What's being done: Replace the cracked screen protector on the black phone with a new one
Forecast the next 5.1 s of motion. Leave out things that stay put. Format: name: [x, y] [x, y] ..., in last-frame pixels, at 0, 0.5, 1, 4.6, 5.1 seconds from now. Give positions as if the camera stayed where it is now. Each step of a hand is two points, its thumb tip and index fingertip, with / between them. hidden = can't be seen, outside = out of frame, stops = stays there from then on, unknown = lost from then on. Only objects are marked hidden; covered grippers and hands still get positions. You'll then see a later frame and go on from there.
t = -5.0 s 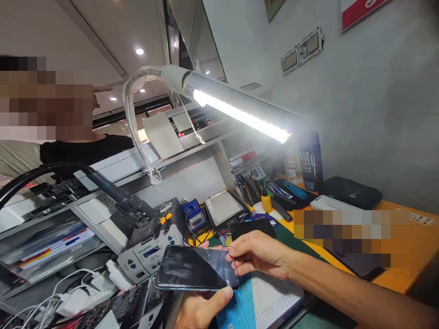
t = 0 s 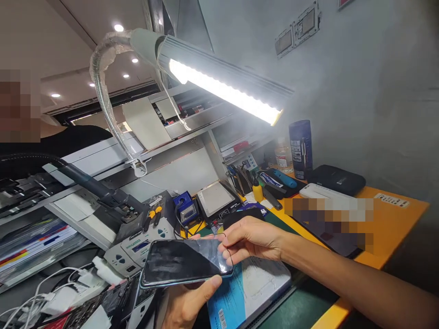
cracked screen protector: [190, 260] [193, 261] [196, 267] [202, 282] [202, 282]

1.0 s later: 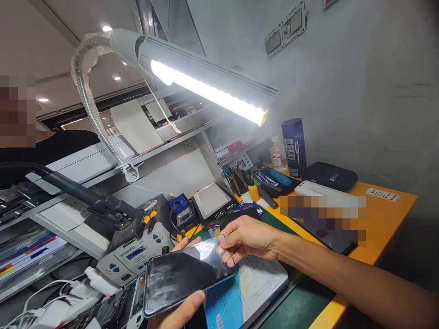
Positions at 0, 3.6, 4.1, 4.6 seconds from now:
cracked screen protector: [191, 273] [198, 289] stops

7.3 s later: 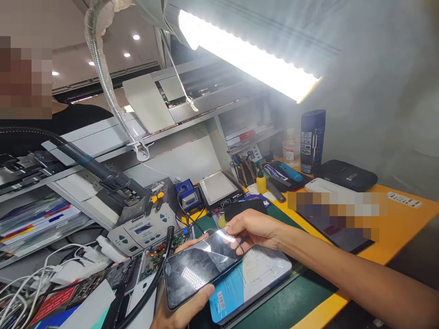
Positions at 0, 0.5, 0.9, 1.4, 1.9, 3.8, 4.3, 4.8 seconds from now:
left hand: [207, 284]/[196, 245] [206, 281]/[199, 254] [204, 285]/[193, 250] [203, 303]/[197, 282] [202, 305]/[199, 280] [204, 291]/[198, 280] [204, 296]/[200, 276] [209, 280]/[200, 248]

